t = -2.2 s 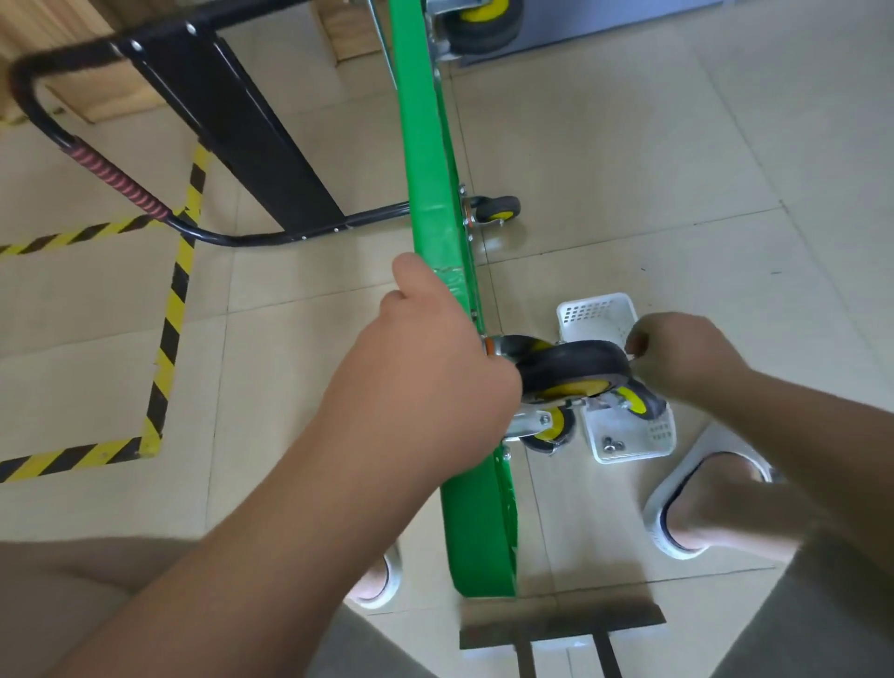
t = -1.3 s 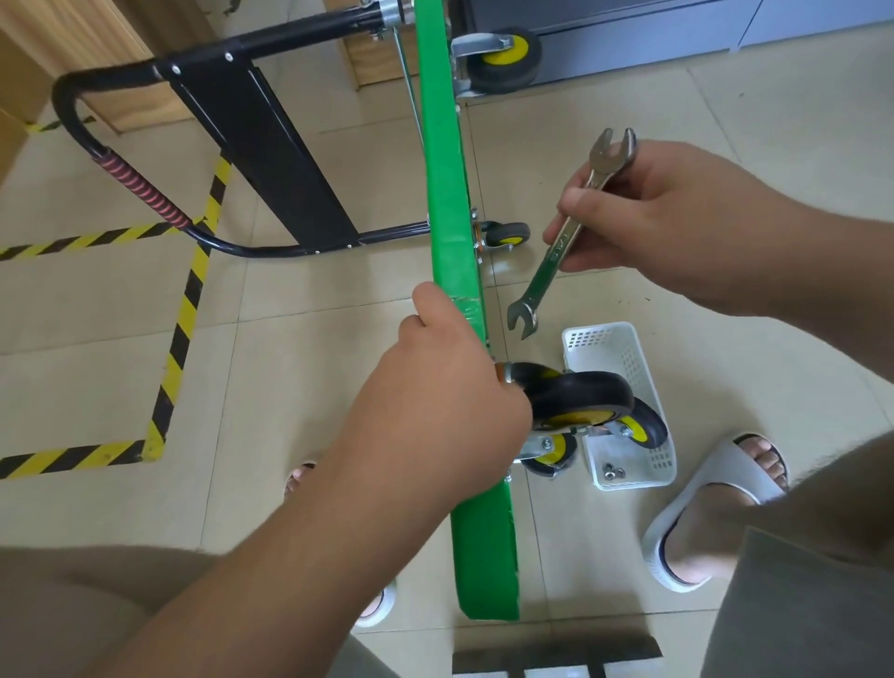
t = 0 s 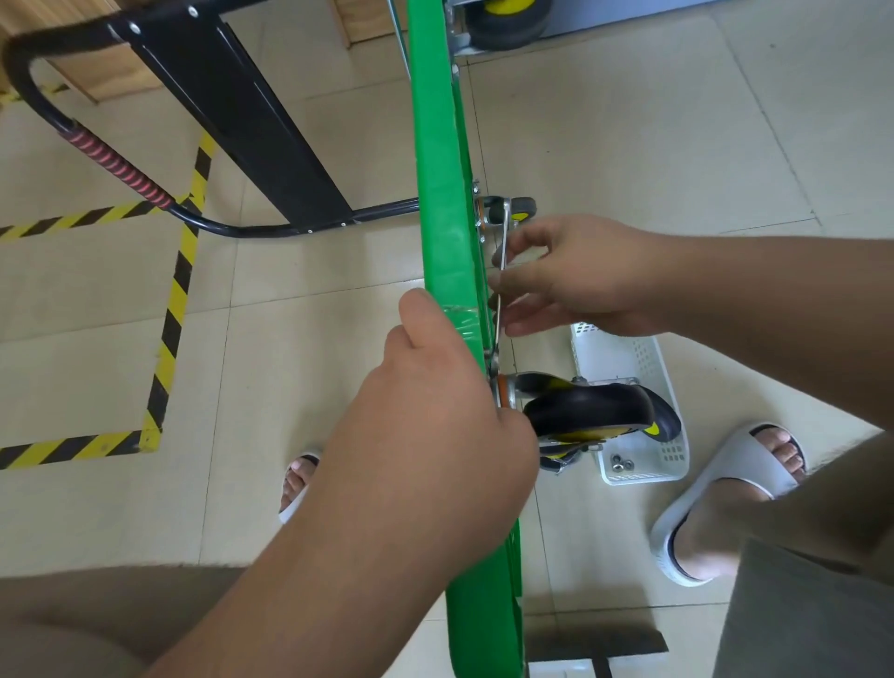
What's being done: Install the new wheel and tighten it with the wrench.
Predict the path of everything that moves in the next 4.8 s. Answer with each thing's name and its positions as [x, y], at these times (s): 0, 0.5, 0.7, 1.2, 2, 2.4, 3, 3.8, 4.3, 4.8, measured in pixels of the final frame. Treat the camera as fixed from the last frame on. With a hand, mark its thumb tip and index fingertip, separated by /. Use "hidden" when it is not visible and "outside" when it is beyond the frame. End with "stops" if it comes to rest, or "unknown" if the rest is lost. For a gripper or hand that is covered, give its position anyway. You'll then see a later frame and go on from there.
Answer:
silver open-ended wrench: [501, 284] [523, 322] [521, 258] [511, 280] [505, 296] [513, 330] [507, 266] [504, 304] [522, 261] [499, 271]
left hand: [504, 390]/[456, 331] [513, 391]/[466, 342] [512, 390]/[466, 338] [520, 392]/[476, 339] [509, 389]/[457, 310] [504, 393]/[459, 313] [506, 395]/[462, 318] [509, 390]/[463, 324] [506, 392]/[460, 324] [510, 394]/[466, 326]
right hand: [492, 286]/[493, 271] [519, 314]/[517, 325] [513, 257]/[519, 244] [508, 311]/[503, 265] [498, 290]/[496, 292] [513, 321]/[512, 333] [503, 299]/[502, 262] [497, 301]/[496, 309] [519, 257]/[520, 254] [496, 302]/[492, 266]

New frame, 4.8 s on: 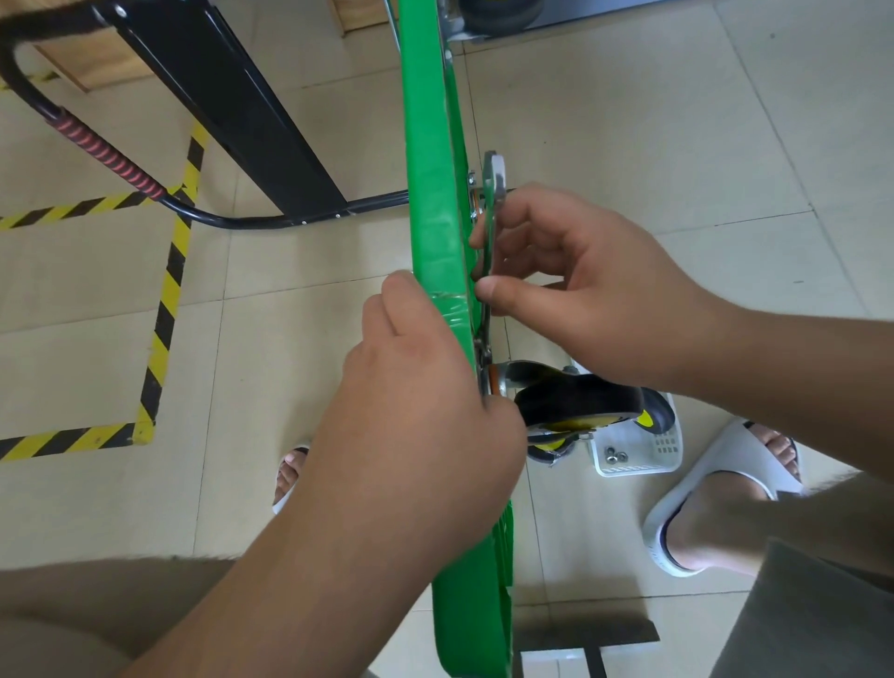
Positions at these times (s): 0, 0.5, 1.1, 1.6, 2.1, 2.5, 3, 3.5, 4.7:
silver open-ended wrench: [487, 257] [481, 275] [497, 313] [499, 219] [487, 282] [485, 251] [491, 295] [487, 220] [483, 277]
right hand: [484, 289]/[480, 252] [482, 312]/[479, 274] [491, 309]/[488, 320] [492, 226]/[492, 208] [489, 313]/[479, 279] [481, 262]/[479, 239] [483, 290]/[483, 303] [479, 226]/[481, 210] [475, 274]/[477, 276]

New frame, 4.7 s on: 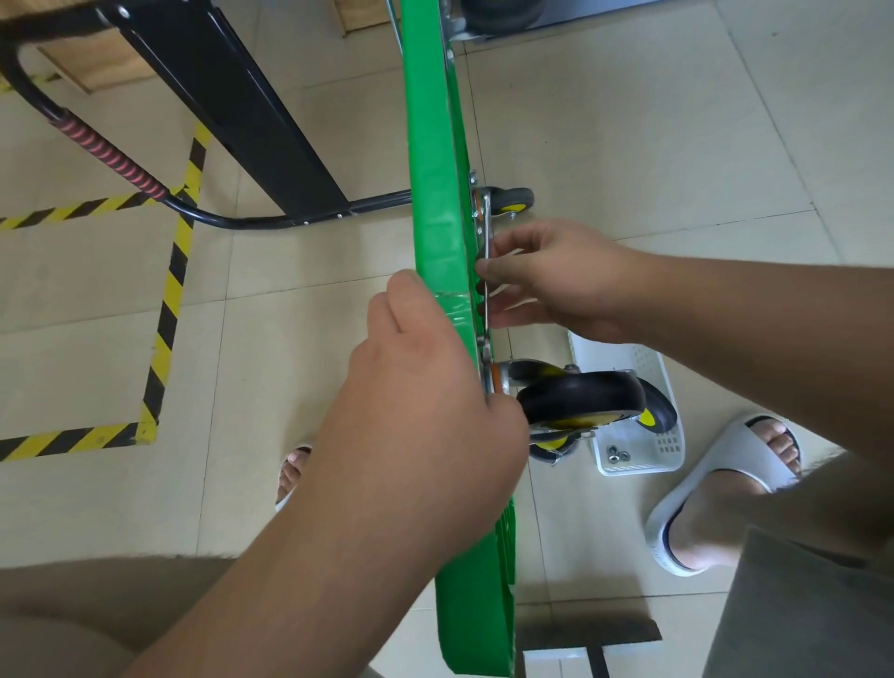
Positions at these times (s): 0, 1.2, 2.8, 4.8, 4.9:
silver open-ended wrench: [486, 277] [617, 276] hidden hidden hidden
left hand: [504, 375]/[453, 318] [507, 358]/[452, 295] [481, 383]/[452, 294] [473, 381]/[449, 296] [473, 380]/[448, 293]
right hand: [477, 273]/[479, 276] [612, 278]/[618, 264] unknown

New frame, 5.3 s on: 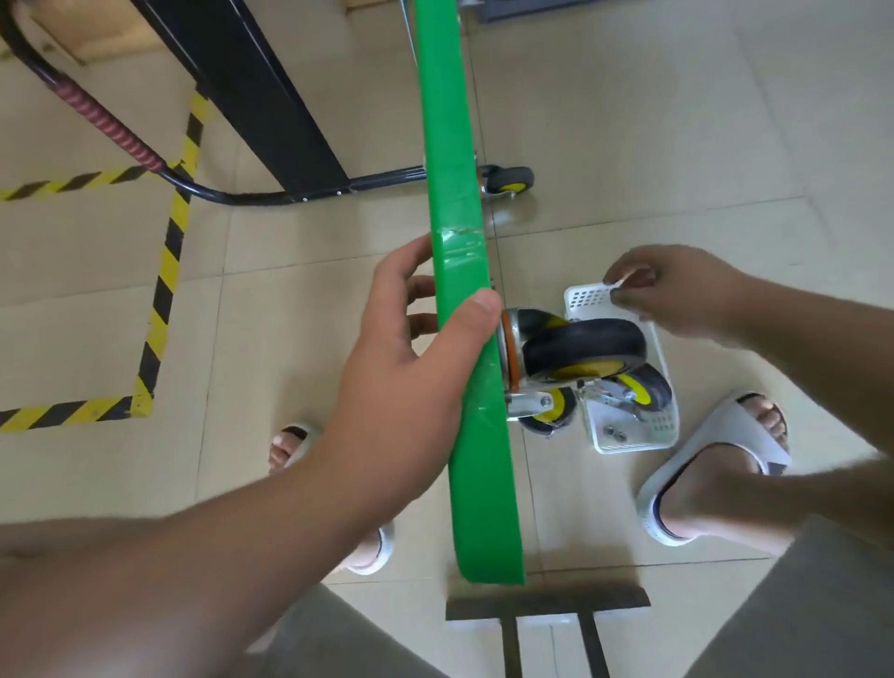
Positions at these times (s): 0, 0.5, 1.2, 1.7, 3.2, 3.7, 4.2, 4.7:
small silver hex nut: [616, 285] [548, 261] [503, 280] [498, 280] [494, 283] [494, 283] [495, 284] hidden
right hand: [615, 297]/[607, 292] [545, 270]/[540, 256] [504, 292]/[498, 273] [499, 290]/[494, 275] [497, 294]/[494, 280] [503, 298]/[491, 280] [495, 299]/[488, 280] [489, 279]/[500, 302]

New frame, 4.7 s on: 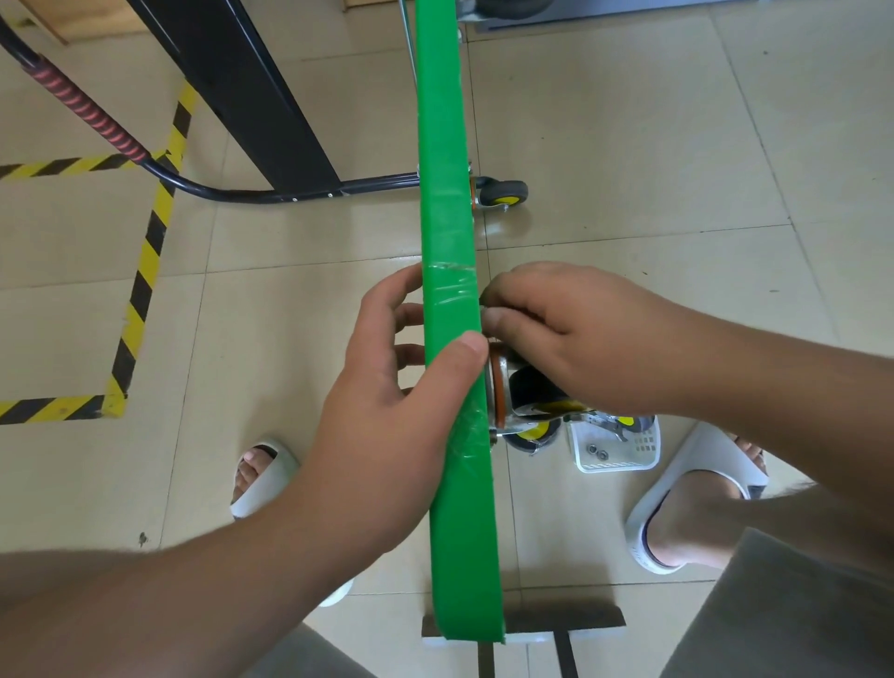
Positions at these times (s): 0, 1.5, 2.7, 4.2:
right hand: [480, 311]/[491, 332] [481, 320]/[495, 329] [493, 325]/[476, 289] [483, 314]/[486, 310]

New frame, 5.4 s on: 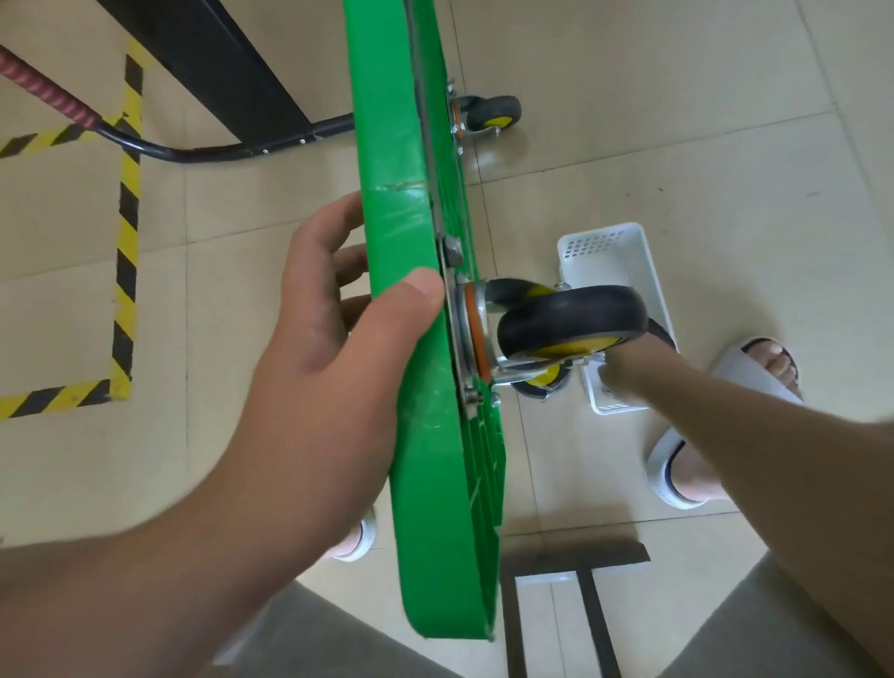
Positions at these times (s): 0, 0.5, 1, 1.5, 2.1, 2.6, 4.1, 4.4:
silver open-ended wrench: hidden hidden hidden [621, 189] [563, 16] [473, 99] outside outside

